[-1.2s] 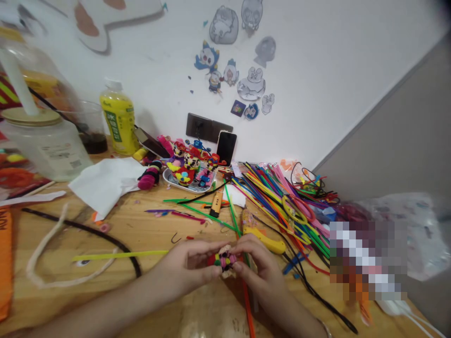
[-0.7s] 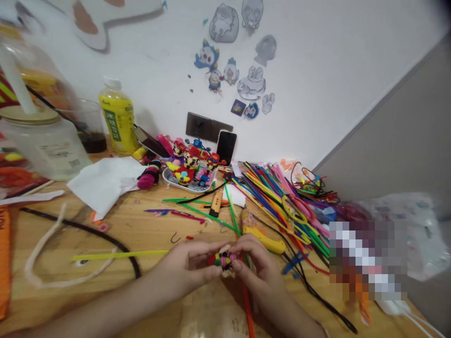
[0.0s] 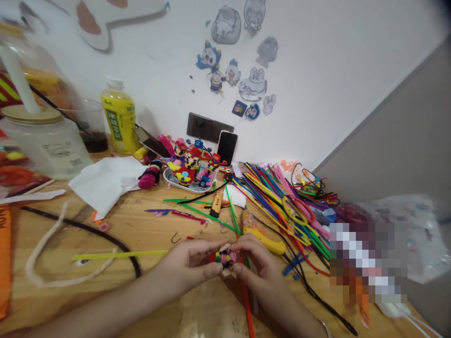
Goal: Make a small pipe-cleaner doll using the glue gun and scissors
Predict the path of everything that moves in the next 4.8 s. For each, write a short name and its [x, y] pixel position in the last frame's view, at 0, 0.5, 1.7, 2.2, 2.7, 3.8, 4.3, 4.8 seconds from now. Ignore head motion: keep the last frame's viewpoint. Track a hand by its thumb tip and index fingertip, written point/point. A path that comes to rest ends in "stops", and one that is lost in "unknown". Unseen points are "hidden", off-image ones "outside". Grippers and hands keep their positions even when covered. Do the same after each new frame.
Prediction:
small pipe-cleaner doll: [225, 258] [225, 258] [214, 249] [217, 250] [224, 250] [220, 251] [220, 252] [222, 255]
left hand: [228, 270]/[239, 247] [229, 270]/[240, 248] [218, 241]/[219, 239] [217, 246]/[214, 244] [223, 261]/[215, 247] [220, 257]/[214, 251] [219, 258]/[214, 252] [222, 257]/[222, 248]
right hand: [233, 265]/[230, 254] [232, 268]/[230, 255] [236, 256]/[233, 248] [222, 267]/[221, 262] [227, 258]/[228, 255] [232, 257]/[228, 256] [231, 260]/[226, 258] [238, 255]/[232, 258]

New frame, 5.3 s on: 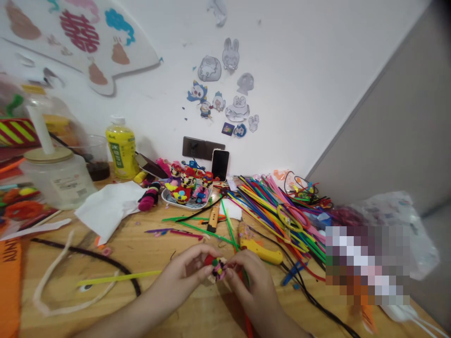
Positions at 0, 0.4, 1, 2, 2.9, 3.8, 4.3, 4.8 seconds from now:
small pipe-cleaner doll: [218, 268] [216, 269] [213, 268] [194, 254] [199, 267] [195, 261] hidden hidden
left hand: [216, 268]/[218, 260] [215, 267]/[219, 259] [210, 262]/[214, 253] [194, 236]/[197, 227] [196, 242]/[199, 236] [194, 254]/[199, 230] [178, 236]/[185, 222] [192, 256]/[197, 262]
right hand: [228, 270]/[225, 274] [228, 270]/[223, 276] [222, 277]/[222, 262] [240, 250]/[233, 255] [247, 253]/[238, 258] [245, 252]/[235, 258] [243, 256]/[231, 261] [241, 256]/[230, 261]

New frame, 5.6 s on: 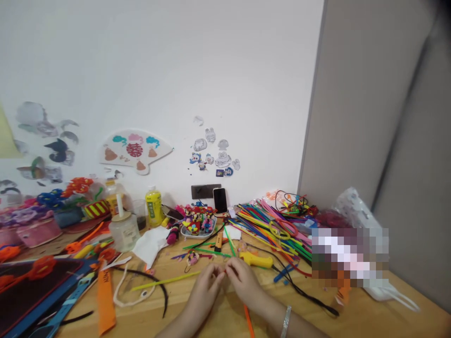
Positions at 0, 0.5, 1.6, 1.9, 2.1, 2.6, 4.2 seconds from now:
left hand: [224, 273]/[223, 279] [223, 273]/[223, 279] [224, 281]/[223, 287] [222, 280]/[221, 284] [222, 281]/[219, 285] [222, 280]/[220, 285] [225, 281]/[223, 289]
right hand: [227, 268]/[225, 275] [225, 268]/[228, 274] [225, 280]/[228, 284] [225, 277]/[227, 281] stops

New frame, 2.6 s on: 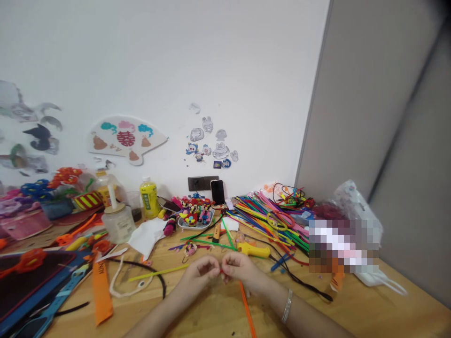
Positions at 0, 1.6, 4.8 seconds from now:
small red pipe-cleaner piece: [223, 275] hidden [223, 285]
right hand: [223, 269]/[224, 271] [220, 269]/[223, 274] [271, 218]/[266, 218]

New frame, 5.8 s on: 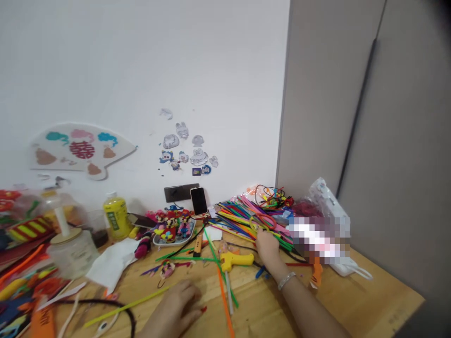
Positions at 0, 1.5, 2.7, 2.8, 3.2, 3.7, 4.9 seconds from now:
yellow glue gun: [235, 259] [206, 277] [206, 279] [204, 279] [205, 276] [206, 268] [223, 248]
small lighter: hidden [221, 256] [223, 273] [222, 274] [225, 271] [231, 251] [211, 286]
left hand: [198, 311]/[199, 309] [192, 287]/[194, 295] [192, 295]/[203, 281] [198, 303]/[207, 283] [204, 302]/[213, 292] [212, 283]/[220, 280] outside/[212, 328]
right hand: [256, 236]/[260, 234] [215, 265]/[216, 267] [218, 285]/[222, 283] [218, 285]/[221, 284] [221, 280]/[222, 279] [227, 259]/[227, 260] [212, 292]/[212, 299]

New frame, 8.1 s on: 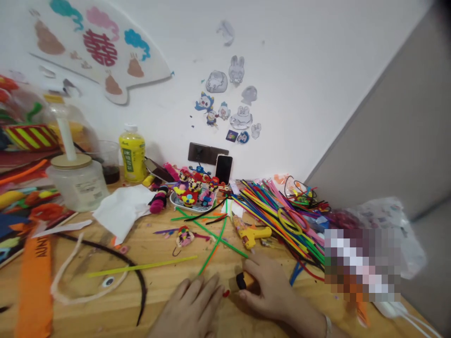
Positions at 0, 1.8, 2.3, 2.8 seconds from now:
yellow glue gun: [254, 234] [254, 234] [254, 234] [241, 246]
orange and black utility knife: [245, 281] [254, 272] [250, 259] [260, 261]
right hand: [235, 295]/[248, 286] [247, 270]/[247, 270] [255, 262]/[249, 256] [253, 265]/[253, 269]

